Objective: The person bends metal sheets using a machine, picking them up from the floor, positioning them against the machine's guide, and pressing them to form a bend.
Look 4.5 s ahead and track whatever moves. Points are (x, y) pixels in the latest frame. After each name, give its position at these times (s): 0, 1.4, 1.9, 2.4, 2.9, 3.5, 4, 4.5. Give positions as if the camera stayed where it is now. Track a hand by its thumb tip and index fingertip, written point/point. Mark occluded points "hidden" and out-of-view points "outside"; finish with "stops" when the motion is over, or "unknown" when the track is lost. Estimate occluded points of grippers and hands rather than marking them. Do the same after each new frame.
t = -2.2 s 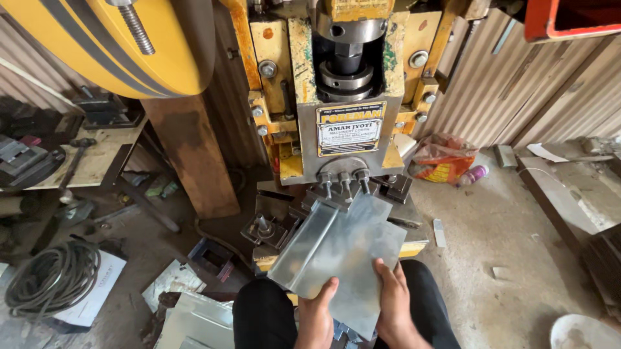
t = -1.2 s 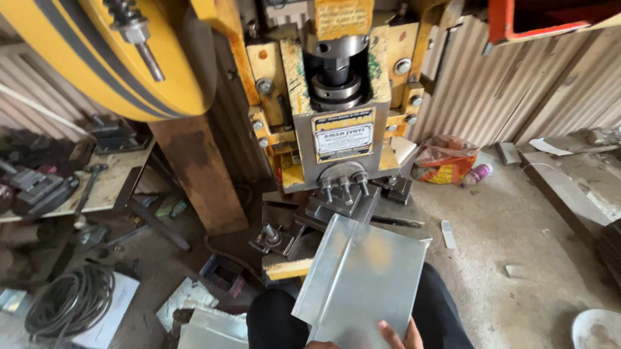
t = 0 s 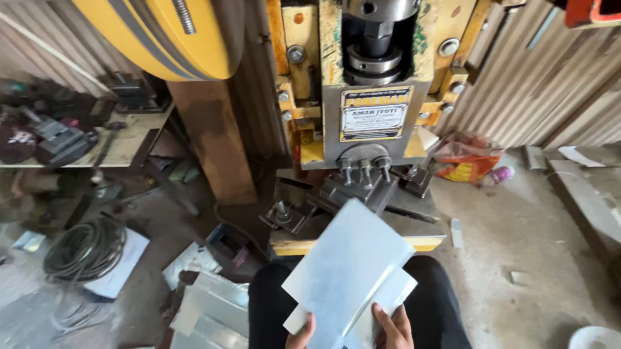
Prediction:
galvanized metal sheet: (349, 276) outside outside hidden hidden hidden hidden hidden
galvanized metal sheet: (212, 336) (212, 336) outside (175, 309) (352, 289) (362, 258) (362, 255) (348, 278)
left hand: (316, 311)/(321, 298) outside outside (188, 328)/(186, 335) (311, 277)/(310, 288) (362, 341)/(356, 286) (342, 290)/(360, 271) (335, 317)/(332, 294)
right hand: (375, 302)/(379, 288) (377, 275)/(363, 280) (379, 283)/(367, 287) (390, 299)/(379, 302) (394, 330)/(399, 311) (393, 268)/(393, 252) (418, 274)/(388, 263) (388, 311)/(390, 288)

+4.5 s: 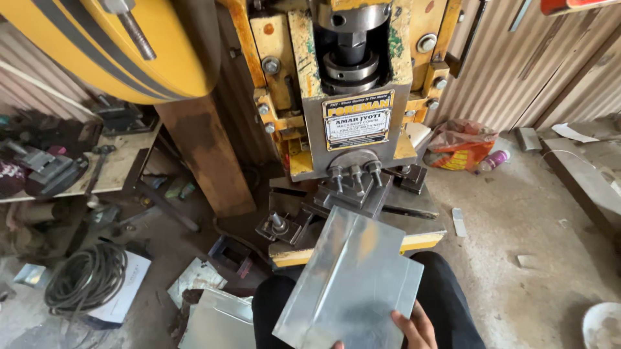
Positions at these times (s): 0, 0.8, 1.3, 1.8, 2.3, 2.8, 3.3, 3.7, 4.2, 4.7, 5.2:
galvanized metal sheet: (351, 283) (351, 252) (368, 273) (362, 243) (361, 264) (355, 268) (359, 247) (219, 339) outside hidden hidden
galvanized metal sheet: (219, 322) (219, 322) (219, 322) (219, 322) (219, 322) (219, 322) (219, 322) (217, 325) (214, 327) (187, 302) (356, 293)
left hand: (343, 322)/(338, 298) (345, 276)/(328, 264) (331, 344)/(337, 323) (339, 295)/(361, 261) (354, 313)/(354, 289) (339, 290)/(339, 277) (336, 270)/(331, 261) outside (228, 345)/outside (201, 325)/(204, 336) (304, 312)/(303, 324)
right hand: (396, 312)/(397, 288) (426, 259)/(415, 224) (394, 302)/(400, 284) (392, 256)/(388, 246) (410, 267)/(386, 258) (397, 274)/(391, 263) (402, 246)/(392, 245) (375, 285)/(362, 293) (376, 291)/(365, 298) (373, 299)/(363, 303) (384, 339)/(393, 306)

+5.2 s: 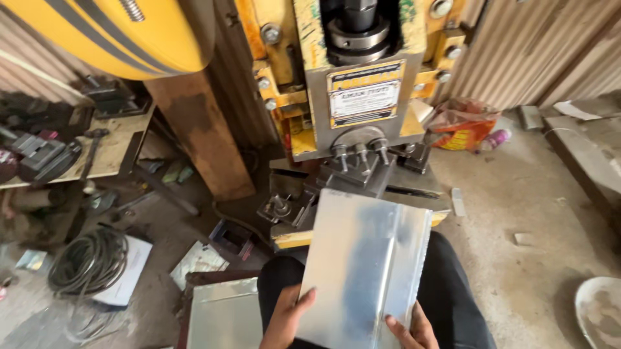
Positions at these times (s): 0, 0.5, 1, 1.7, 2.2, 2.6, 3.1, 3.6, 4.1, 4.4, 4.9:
galvanized metal sheet: (364, 269) (382, 226) (368, 267) (367, 238) (354, 256) (383, 263) (382, 223) (376, 217) (372, 250) (374, 227) (333, 250)
left hand: (311, 289)/(310, 301) (373, 308)/(362, 255) (348, 309)/(350, 283) (351, 257)/(344, 243) (348, 281)/(337, 260) (347, 330)/(347, 311) (362, 290)/(370, 244) (351, 258)/(365, 240) (344, 289)/(345, 272) (339, 252)/(328, 240) (306, 273)/(304, 256)
right hand: (392, 313)/(400, 281) (389, 248)/(391, 228) (404, 270)/(387, 257) (402, 232)/(399, 216) (418, 249)/(409, 219) (393, 286)/(400, 265) (394, 226)/(394, 212) (409, 229)/(387, 222) (405, 272)/(396, 261) (399, 231)/(393, 223) (415, 239)/(391, 233)

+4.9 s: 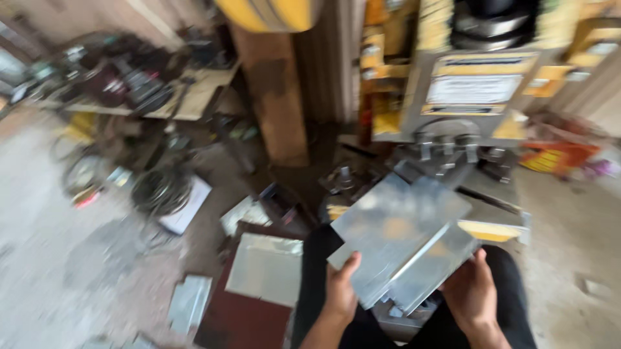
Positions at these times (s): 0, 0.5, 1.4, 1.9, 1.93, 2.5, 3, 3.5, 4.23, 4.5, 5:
galvanized metal sheet: (403, 240) outside (146, 342) (146, 342) (146, 342) (146, 342) hidden hidden hidden hidden hidden
metal sheet with printed logo: (265, 269) (265, 269) (266, 265) (250, 292) (249, 293) (254, 282) (309, 252) (430, 247) (417, 241) (398, 257) (415, 236)
left hand: (355, 258)/(354, 243) (216, 346)/(215, 344) (304, 271)/(305, 244) (273, 314)/(253, 301) (268, 313)/(245, 305) (236, 286)/(238, 289) (282, 272)/(282, 271) (378, 237)/(364, 199) (396, 273)/(414, 256) (386, 282)/(385, 258) (392, 265)/(393, 239)
right hand: (479, 254)/(452, 242) (394, 269)/(382, 276) (428, 283)/(418, 287) (405, 285)/(396, 292) (405, 286)/(395, 293) (412, 290)/(402, 296) (407, 308)/(406, 295) (441, 293)/(454, 273) (474, 272)/(445, 254) (433, 293)/(429, 281) (467, 236)/(461, 224)

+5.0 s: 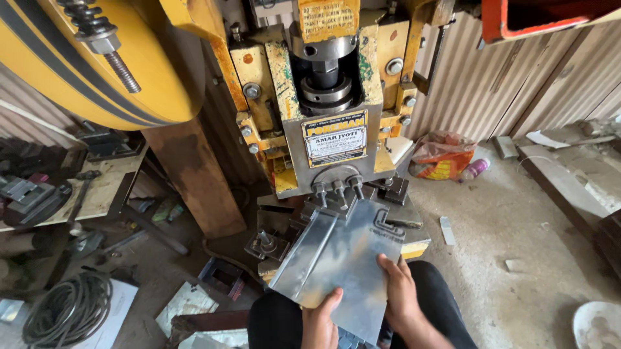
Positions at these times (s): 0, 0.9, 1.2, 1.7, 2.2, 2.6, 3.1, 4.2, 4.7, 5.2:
metal sheet with printed logo: (340, 267) (355, 275) (341, 253) (347, 244) (349, 280) (337, 245) (295, 296) outside hidden hidden
galvanized metal sheet: (209, 342) (209, 342) (209, 342) (209, 342) (209, 342) (209, 342) (209, 342) outside (316, 297) (343, 259)
left hand: (330, 300)/(325, 273) (333, 342)/(340, 325) (339, 323)/(342, 278) (331, 285)/(342, 267) (340, 298)/(341, 283) (322, 273)/(318, 263) (251, 330)/(252, 318) outside (275, 306)/(279, 312) (355, 332)/(344, 290)
right hand: (383, 253)/(378, 243) (379, 297)/(385, 276) (369, 255)/(366, 246) (393, 256)/(374, 248) (386, 297)/(386, 281) (373, 248)/(369, 240) (382, 275)/(365, 277) (356, 316)/(348, 324) (363, 337)/(369, 314) (381, 274)/(380, 263)

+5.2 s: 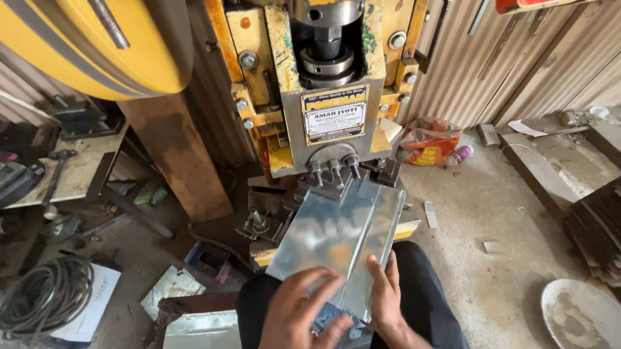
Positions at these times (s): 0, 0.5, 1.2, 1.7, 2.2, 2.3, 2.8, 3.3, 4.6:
galvanized metal sheet: (338, 244) (334, 241) (327, 254) (330, 245) (343, 270) (347, 270) (339, 231) (339, 276) (322, 259)
left hand: (350, 317)/(339, 277) (320, 273)/(336, 255) (326, 279)/(318, 263) (323, 264)/(312, 257) (326, 337)/(334, 324) (338, 324)/(350, 315) (332, 269)/(343, 242) (319, 302)/(321, 284) (296, 281)/(295, 271)
right hand: (373, 262)/(371, 251) (378, 256)/(371, 245) (370, 260)/(367, 246) (382, 243)/(403, 213) (367, 301)/(376, 283) (369, 293)/(374, 274) (365, 240)/(365, 231) (377, 274)/(354, 264) (392, 256)/(372, 254)

